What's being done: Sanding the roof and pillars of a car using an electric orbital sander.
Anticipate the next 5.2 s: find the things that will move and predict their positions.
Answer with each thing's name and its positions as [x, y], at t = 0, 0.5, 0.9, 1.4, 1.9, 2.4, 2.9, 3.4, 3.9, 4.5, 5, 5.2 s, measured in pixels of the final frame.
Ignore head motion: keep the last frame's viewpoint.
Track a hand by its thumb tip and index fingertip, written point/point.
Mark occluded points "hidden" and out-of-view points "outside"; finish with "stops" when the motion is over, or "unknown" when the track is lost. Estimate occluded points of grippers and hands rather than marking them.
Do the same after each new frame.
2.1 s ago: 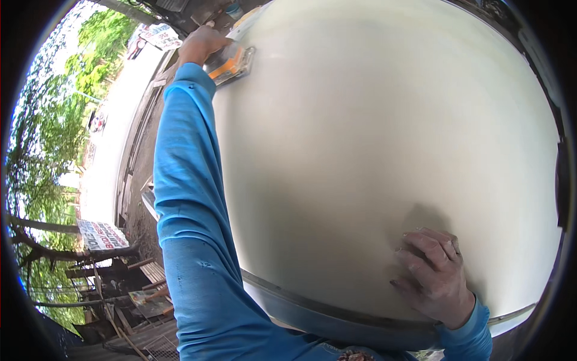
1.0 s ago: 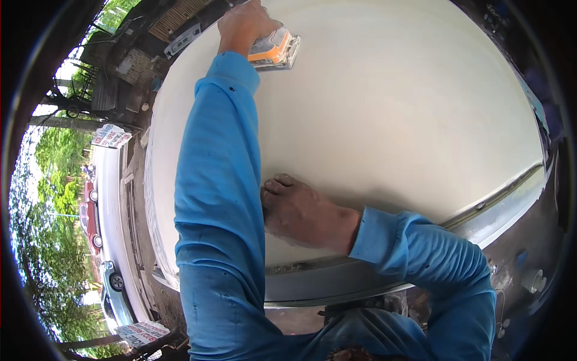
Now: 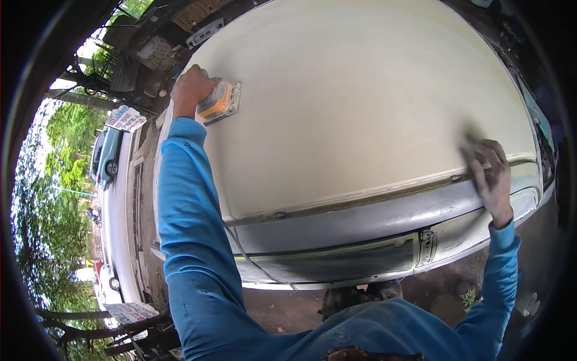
orange and grey corded orbital sander: [216, 97] [174, 162] [288, 68] [420, 131] [339, 54] [407, 162] [372, 77] [457, 169] [325, 182] [463, 162] [490, 155] [456, 161]
left hand: [219, 78]/[199, 73] [172, 145]/[159, 148] [285, 59]/[272, 50] [435, 123]/[437, 112] [347, 36]/[333, 19] [409, 153]/[417, 114] [384, 57]/[370, 26] [469, 156]/[474, 122] [325, 171]/[321, 129] [476, 149]/[485, 114] [501, 150]/[507, 118] [469, 150]/[480, 117]
right hand: [476, 161]/[480, 149] [501, 172]/[500, 169] [501, 161]/[498, 157] [500, 157]/[498, 150] [500, 173]/[497, 173] [495, 172]/[496, 175] [495, 176]/[494, 176] [497, 175]/[495, 173] [494, 176]/[492, 169] [502, 182]/[497, 176] [508, 176]/[507, 166] [508, 180]/[507, 173]

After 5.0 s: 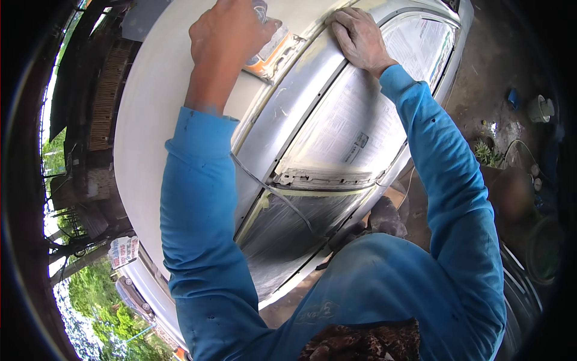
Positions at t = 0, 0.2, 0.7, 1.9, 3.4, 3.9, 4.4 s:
orange and grey corded orbital sander: [269, 42] [232, 89] [200, 130] [240, 80] [187, 186] [165, 258] [183, 204]
left hand: [271, 25]/[246, 3] [231, 70]/[210, 45] [200, 120]/[176, 97] [238, 63]/[214, 36] [182, 177]/[157, 161] [161, 257]/[145, 249] [182, 195]/[155, 180]
right hand: [333, 23]/[330, 17] [335, 26]/[332, 23] [335, 23]/[332, 22] [341, 29]/[338, 23] [332, 13]/[332, 2] unknown

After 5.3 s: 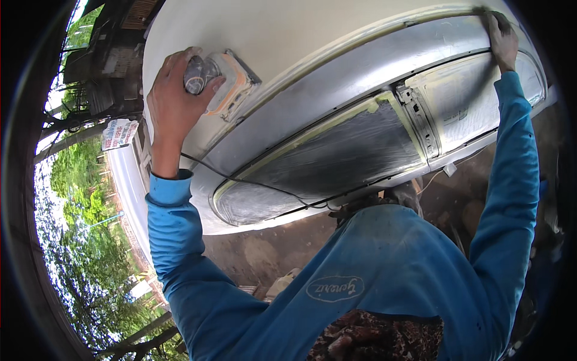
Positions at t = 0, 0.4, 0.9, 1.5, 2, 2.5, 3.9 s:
orange and grey corded orbital sander: [219, 81] [279, 40] [336, 14] [219, 81] [324, 8] [299, 20] [173, 165]
left hand: [216, 76]/[198, 48] [279, 33]/outside outside [224, 71]/[197, 46] outside [196, 141]/[187, 138] [273, 193]/[261, 187]
right hand: [491, 15]/[491, 8] [487, 12]/[483, 15] [492, 17]/[490, 17] [491, 14]/[491, 9] [368, 19]/outside [297, 41]/outside [161, 172]/[138, 160]

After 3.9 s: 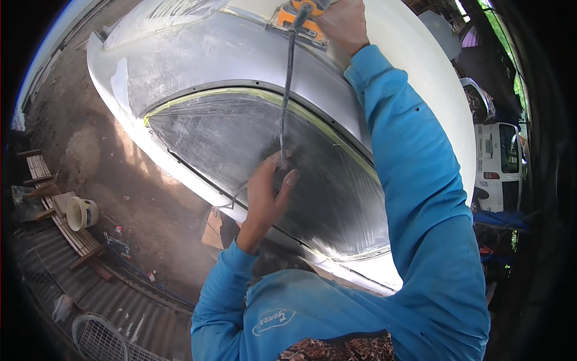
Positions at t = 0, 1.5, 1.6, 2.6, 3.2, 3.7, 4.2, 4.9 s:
orange and grey corded orbital sander: [301, 16] [424, 99] [419, 90] [400, 52] [465, 200] [456, 132] [419, 49] [417, 44]
left hand: [293, 174]/[285, 151] [326, 228]/[322, 216] [323, 223]/[319, 212] [318, 189]/[317, 175] [338, 127]/[341, 112] [339, 95]/[338, 73] [353, 110]/[348, 86] [346, 107]/[340, 80]
right hand: outside [419, 102]/[453, 88] [411, 91]/[446, 74] [393, 49]/[423, 33] [465, 194]/[483, 196] [455, 126]/[475, 125] [414, 41]/[438, 37] [416, 38]/[436, 31]

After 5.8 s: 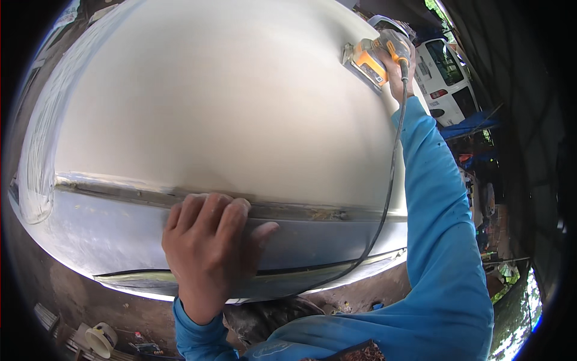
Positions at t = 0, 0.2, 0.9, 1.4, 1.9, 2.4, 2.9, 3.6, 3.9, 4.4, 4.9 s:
orange and grey corded orbital sander: [377, 58] [330, 23] [365, 36] [405, 72] outside outside [399, 59] [355, 18] outside outside outside
left hand: [260, 216]/[237, 206] [271, 232]/[245, 223] [288, 253]/[242, 229] [290, 255]/[244, 233] [299, 244]/[265, 228] [301, 246]/[268, 218] [285, 255]/[250, 228] [290, 250]/[256, 227] [312, 264]/[276, 234] [317, 272]/[286, 233] [306, 268]/[277, 230]
right hand: [375, 51]/[396, 37] [330, 9]/outside [366, 28]/[374, 20] [409, 65]/[419, 58] outside outside [399, 50]/[412, 44] [352, 8]/[369, 1] outside outside outside

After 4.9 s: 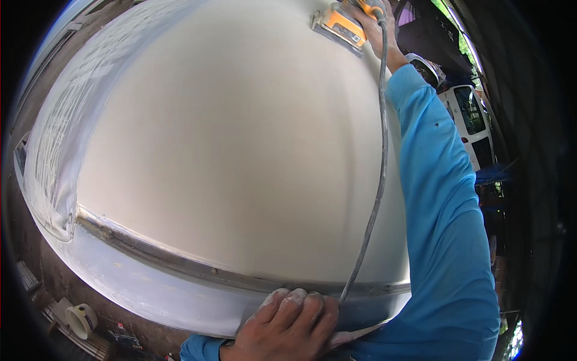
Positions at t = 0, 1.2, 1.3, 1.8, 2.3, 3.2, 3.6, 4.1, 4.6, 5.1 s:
orange and grey corded orbital sander: [347, 23] [421, 97] [406, 81] [317, 13] outside [445, 168] [454, 201] [412, 105] [277, 14] [279, 22]
left hand: [345, 331]/[327, 300] [347, 322]/[314, 292] [346, 322]/[314, 293] [349, 319]/[325, 292] [347, 321]/[329, 295] [318, 321]/[299, 289] [326, 325]/[296, 290] [332, 318]/[307, 288] [336, 317]/[318, 292] [328, 319]/[310, 298]
right hand: [351, 9]/outside [423, 93]/[437, 81] [409, 74]/[422, 62] [309, 1]/outside outside [450, 162]/[463, 154] [457, 193]/[471, 188] [413, 95]/[434, 83] outside [273, 6]/outside

